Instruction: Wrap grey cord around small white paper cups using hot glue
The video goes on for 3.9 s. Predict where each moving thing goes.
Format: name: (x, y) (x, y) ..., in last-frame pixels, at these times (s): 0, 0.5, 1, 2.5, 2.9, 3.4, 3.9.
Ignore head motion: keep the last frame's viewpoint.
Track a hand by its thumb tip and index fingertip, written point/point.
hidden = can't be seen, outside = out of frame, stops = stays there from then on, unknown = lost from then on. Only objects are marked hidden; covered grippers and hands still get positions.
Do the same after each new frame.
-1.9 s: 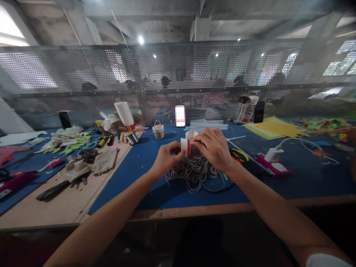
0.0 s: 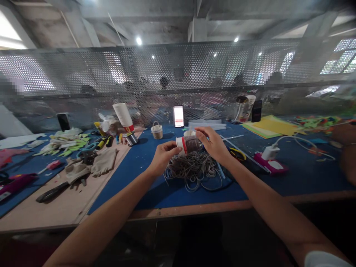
left hand: (182, 149)/(184, 147) (178, 142)/(180, 144) (174, 139)/(178, 139) (178, 141)/(181, 141) (176, 140)/(180, 140) (183, 151)/(181, 139) (183, 150)/(181, 139)
right hand: (197, 134)/(194, 129) (190, 148)/(190, 133) (192, 142)/(194, 132) (194, 142)/(192, 138) (191, 146)/(189, 133) (190, 147)/(189, 134) (189, 148)/(189, 134)

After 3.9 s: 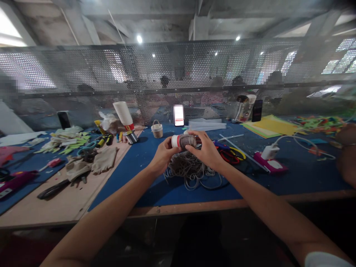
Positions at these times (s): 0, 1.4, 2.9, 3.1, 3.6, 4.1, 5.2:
white paper cup with red band, wrapped in grey cord: (184, 141) (184, 142) (184, 144) (183, 144) (188, 138) (190, 134) (191, 134)
left hand: (183, 148)/(181, 138) (181, 147)/(182, 138) (173, 140)/(178, 140) (173, 141)/(177, 141) (175, 141)/(175, 142) stops
right hand: (189, 146)/(189, 133) (189, 147)/(188, 134) (189, 147)/(189, 135) (189, 147)/(189, 135) (193, 141)/(194, 130) (196, 138)/(198, 128) (196, 136)/(198, 126)

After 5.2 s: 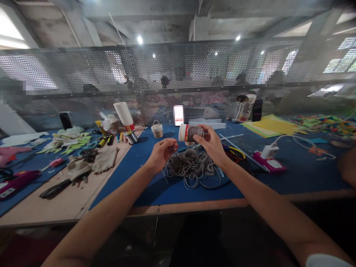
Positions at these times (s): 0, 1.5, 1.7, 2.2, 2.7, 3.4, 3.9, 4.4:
white paper cup with red band, wrapped in grey cord: (190, 133) (187, 141) stops
left hand: (175, 142)/(175, 142) (172, 137)/(171, 137) (175, 139)/(175, 140) (184, 147)/(182, 147) (185, 150)/(184, 150) (186, 150)/(185, 150) (187, 154)/(186, 152) (187, 153)/(187, 151)
right hand: (195, 136)/(197, 126) (192, 142)/(195, 137) (192, 147)/(194, 139) (188, 147)/(186, 147) (189, 148)/(188, 150) (189, 149)/(187, 149) (190, 151)/(189, 152) (191, 151)/(190, 151)

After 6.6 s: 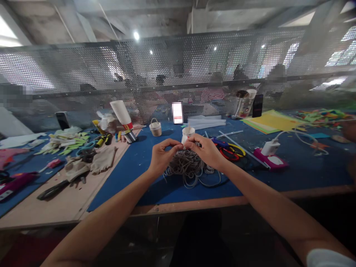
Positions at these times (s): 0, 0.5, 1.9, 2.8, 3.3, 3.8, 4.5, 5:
left hand: (182, 146)/(181, 147) (183, 149)/(183, 149) (182, 146)/(182, 148) (185, 151)/(184, 155) (180, 146)/(181, 144) (185, 147)/(185, 144) (177, 140)/(178, 139) (179, 141)/(183, 140)
right hand: (187, 144)/(185, 146) (187, 149)/(187, 149) (185, 147)/(185, 147) (188, 150)/(188, 152) (198, 134)/(197, 138) (198, 137)/(195, 135) (192, 137)/(189, 134) (193, 142)/(193, 129)

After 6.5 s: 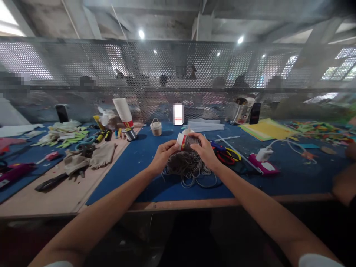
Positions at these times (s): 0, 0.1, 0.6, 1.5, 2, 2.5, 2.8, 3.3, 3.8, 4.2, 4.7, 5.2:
right hand: (192, 145)/(189, 135) (193, 145)/(190, 136) (192, 145)/(191, 135) (195, 138)/(190, 136) (194, 138)/(193, 139) (192, 140)/(191, 140) (192, 142)/(190, 142) (187, 146)/(190, 134) (186, 148)/(188, 135) (188, 149)/(190, 137) (188, 146)/(190, 137) (189, 144)/(190, 136)

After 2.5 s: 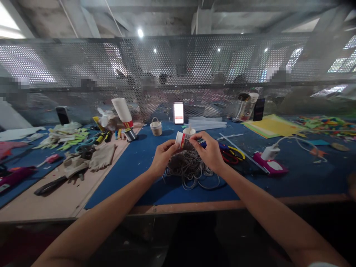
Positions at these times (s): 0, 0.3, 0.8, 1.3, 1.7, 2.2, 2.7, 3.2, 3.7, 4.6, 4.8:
white paper cup with red band, wrapped in grey cord: (184, 142) (183, 143) (186, 141) (187, 143) (189, 145) stops
left hand: (180, 144)/(183, 143) (179, 143)/(182, 143) (179, 143)/(182, 139) (181, 144)/(184, 141) (184, 147)/(188, 142) (184, 147)/(188, 142) (184, 147)/(187, 144) (183, 146)/(187, 143) (184, 148)/(188, 144) (186, 151)/(190, 149) (187, 152)/(191, 149)
right hand: (193, 140)/(192, 140) (192, 141)/(190, 142) (188, 146)/(190, 133) (186, 148)/(189, 135) (189, 149)/(191, 137) (189, 146)/(191, 136) (190, 144)/(190, 135) (190, 147)/(189, 137) (191, 145)/(190, 137) stops

